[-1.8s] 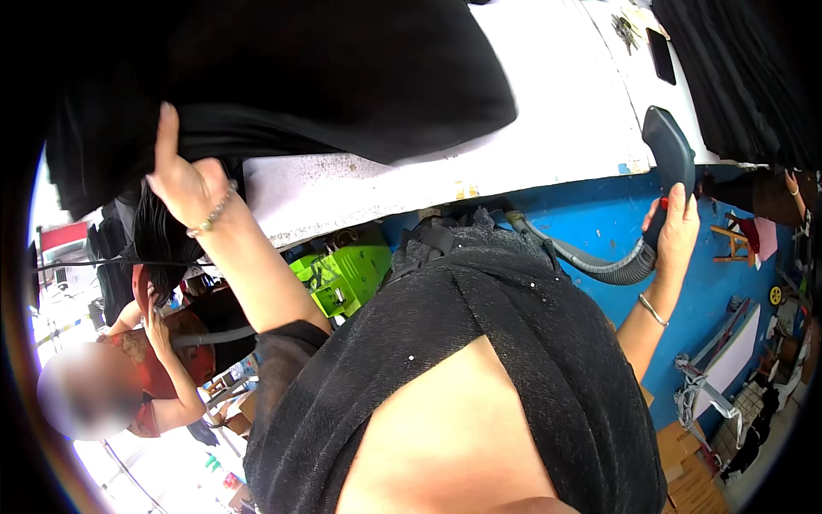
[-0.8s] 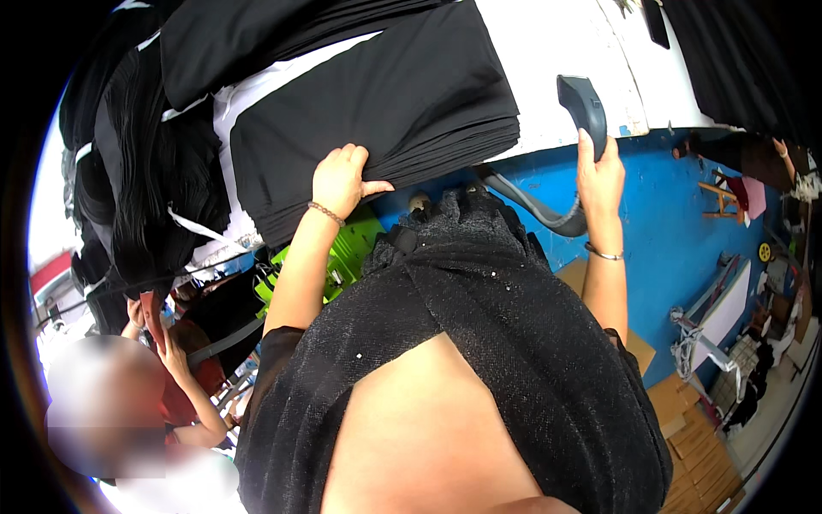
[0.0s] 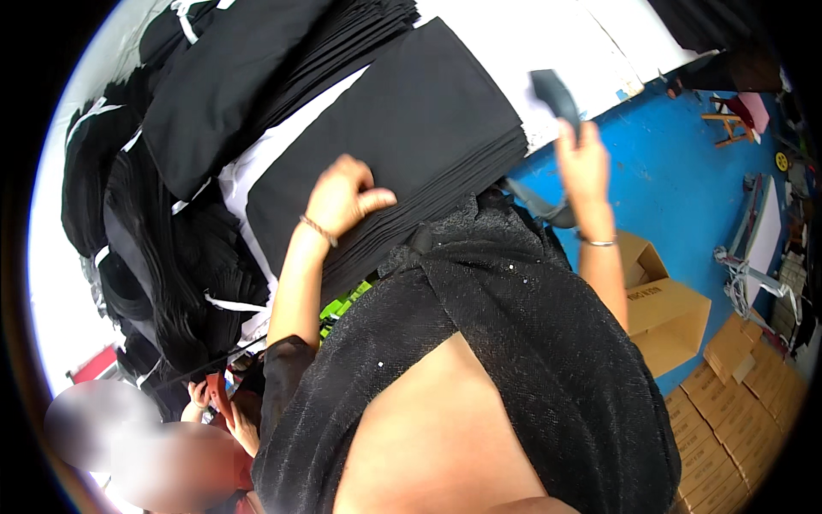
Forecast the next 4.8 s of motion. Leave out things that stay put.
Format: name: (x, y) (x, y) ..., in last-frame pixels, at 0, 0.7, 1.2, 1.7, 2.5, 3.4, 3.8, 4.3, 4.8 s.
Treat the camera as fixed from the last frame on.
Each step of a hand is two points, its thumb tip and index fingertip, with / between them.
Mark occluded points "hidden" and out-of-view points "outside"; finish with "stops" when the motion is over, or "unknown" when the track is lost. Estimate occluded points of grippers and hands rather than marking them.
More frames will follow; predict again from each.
dark gray handheld trimmer with hose: (561, 103) (608, 116) (600, 118) (619, 137) (421, 110) (539, 83) (535, 74) (499, 68) (471, 68)
stack of black fabric pieces: (392, 148) (348, 84) (400, 162) (403, 159) (392, 188) (401, 172) (402, 167) (398, 166) (393, 168)
left hand: (391, 203)/(366, 183) (282, 151)/(266, 123) (410, 240)/(388, 215) (353, 136)/(338, 123) (372, 135)/(346, 130) (443, 126)/(433, 99) (441, 124)/(438, 116) (463, 125)/(451, 101) (455, 133)/(458, 119)
right hand: (558, 122)/(573, 132) (605, 133)/(604, 147) (597, 135)/(598, 153) (616, 157)/(613, 170) (436, 125)/(463, 104) (534, 91)/(560, 77) (540, 84)/(558, 62) (505, 80)/(533, 61) (473, 79)/(504, 61)

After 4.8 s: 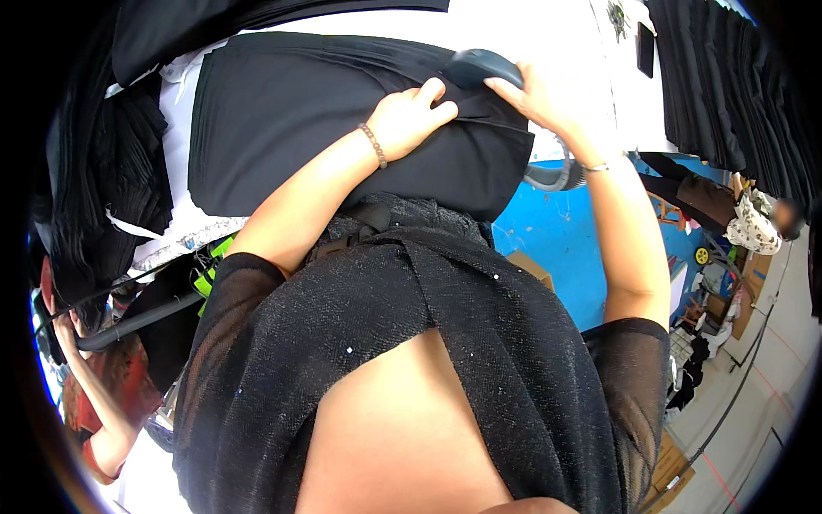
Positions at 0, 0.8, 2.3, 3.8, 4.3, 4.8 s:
dark gray handheld trimmer with hose: (492, 69) (508, 125) (538, 106) (494, 92) (505, 127) (491, 84)
stack of black fabric pieces: (357, 125) (362, 129) (348, 139) (334, 145) (333, 145) (329, 137)
left hand: (436, 119)/(447, 107) (379, 74)/(350, 44) (404, 83)/(395, 43) (444, 95)/(433, 78) (441, 88)/(430, 80) (421, 91)/(412, 84)
right hand: (489, 81)/(524, 79) (502, 150)/(534, 154) (535, 118)/(527, 137) (497, 105)/(491, 125) (516, 135)/(507, 157) (495, 97)/(488, 122)

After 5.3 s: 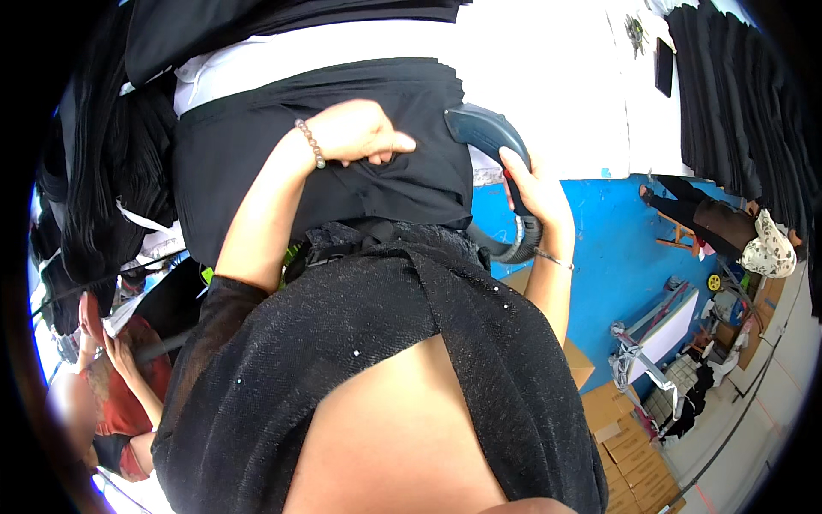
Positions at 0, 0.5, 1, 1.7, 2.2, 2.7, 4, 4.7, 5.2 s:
dark gray handheld trimmer with hose: (496, 135) (491, 98) (483, 131) (492, 128) (485, 93) (489, 127) (493, 119) (482, 112) (482, 104)
left hand: (398, 153)/(382, 158) (421, 104)/(416, 90) (412, 104)/(407, 98) (388, 107)/(396, 102) (431, 93)/(427, 75) (430, 105)/(419, 97) (425, 93)/(424, 83) (418, 95)/(418, 83) (406, 93)/(398, 90)
right hand: (497, 141)/(499, 165) (493, 113)/(493, 139) (483, 140)/(490, 158) (496, 137)/(498, 163) (489, 111)/(490, 140) (494, 138)/(494, 163) (495, 123)/(490, 151) (494, 119)/(492, 146) (491, 113)/(487, 141)

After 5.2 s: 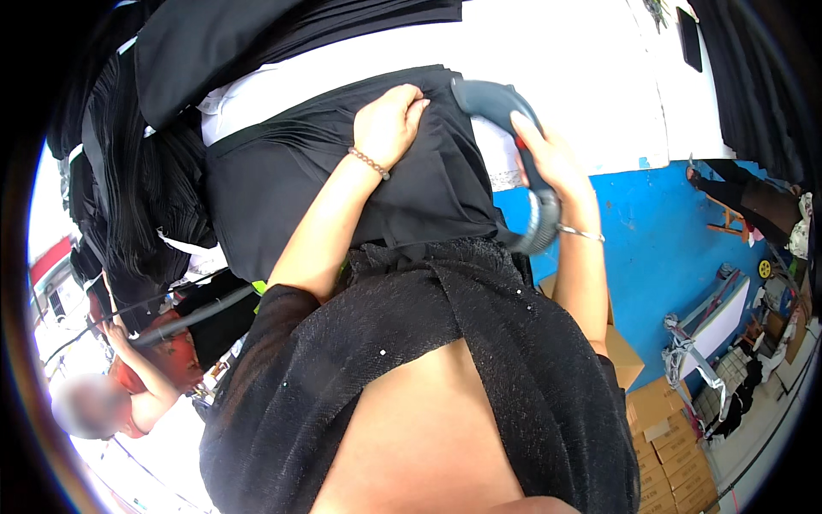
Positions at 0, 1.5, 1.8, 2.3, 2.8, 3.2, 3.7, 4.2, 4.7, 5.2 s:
dark gray handheld trimmer with hose: (503, 105) (486, 109) (480, 101) (482, 101) (486, 105) (494, 124) (478, 93) (496, 120) (480, 88) (490, 115)
left hand: (426, 102)/(418, 99) (429, 97)/(422, 86) (424, 99)/(417, 89) (417, 90)/(408, 93) (422, 111)/(421, 103) (409, 123)/(401, 129) (429, 100)/(422, 93) (414, 111)/(403, 109) (421, 88)/(417, 75) (430, 94)/(420, 82)
right hand: (513, 114)/(515, 144) (479, 128)/(508, 139) (475, 120)/(508, 126) (477, 121)/(513, 130) (483, 122)/(509, 130) (490, 137)/(509, 148) (474, 118)/(501, 126) (492, 131)/(510, 145) (480, 110)/(502, 123) (490, 133)/(507, 144)

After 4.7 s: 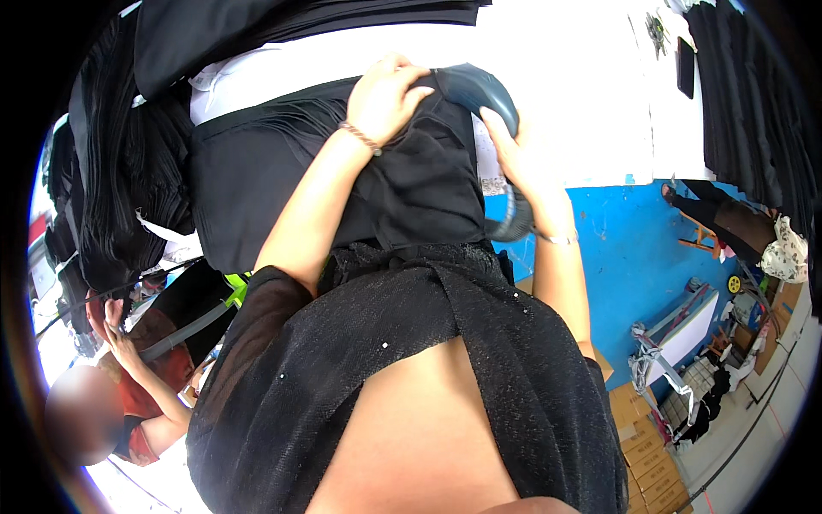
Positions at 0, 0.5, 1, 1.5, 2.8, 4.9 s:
dark gray handheld trimmer with hose: (487, 94) (493, 121) (496, 110) (507, 116) (519, 90) (510, 109)
left hand: (427, 87)/(424, 73) (433, 93)/(425, 80) (433, 94)/(423, 85) (437, 95)/(425, 93) (436, 97)/(432, 76) (448, 115)/(437, 101)
right hand: (486, 115)/(503, 129) (493, 138)/(506, 151) (495, 126)/(504, 149) (507, 130)/(508, 147) (516, 109)/(525, 123) (519, 122)/(511, 147)

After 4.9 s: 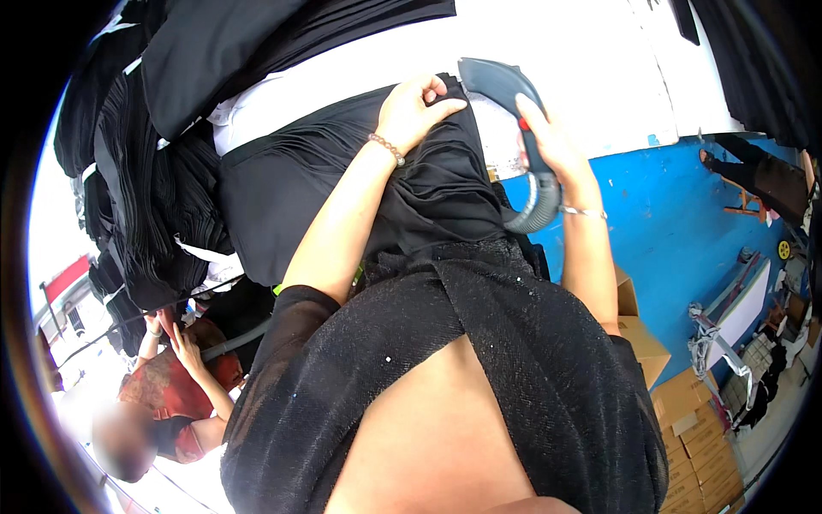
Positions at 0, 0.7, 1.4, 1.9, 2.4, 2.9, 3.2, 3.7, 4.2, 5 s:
dark gray handheld trimmer with hose: (507, 87) (522, 97) (502, 116) (479, 83) (491, 110) (482, 91) (484, 87) (494, 115) (476, 87) (489, 111)
left hand: (453, 107)/(439, 95) (435, 96)/(442, 88) (420, 127)/(427, 129) (435, 97)/(424, 82) (429, 95)/(424, 90) (434, 99)/(422, 92) (436, 103)/(418, 99) (428, 101)/(428, 93) (428, 103)/(418, 93) (426, 95)/(419, 87)
right hand: (518, 98)/(518, 126) (530, 110)/(529, 136) (502, 133)/(522, 143) (478, 108)/(498, 116) (489, 127)/(512, 136) (482, 112)/(513, 115) (487, 102)/(513, 111) (492, 127)/(518, 139) (478, 109)/(508, 118) (485, 129)/(512, 144)

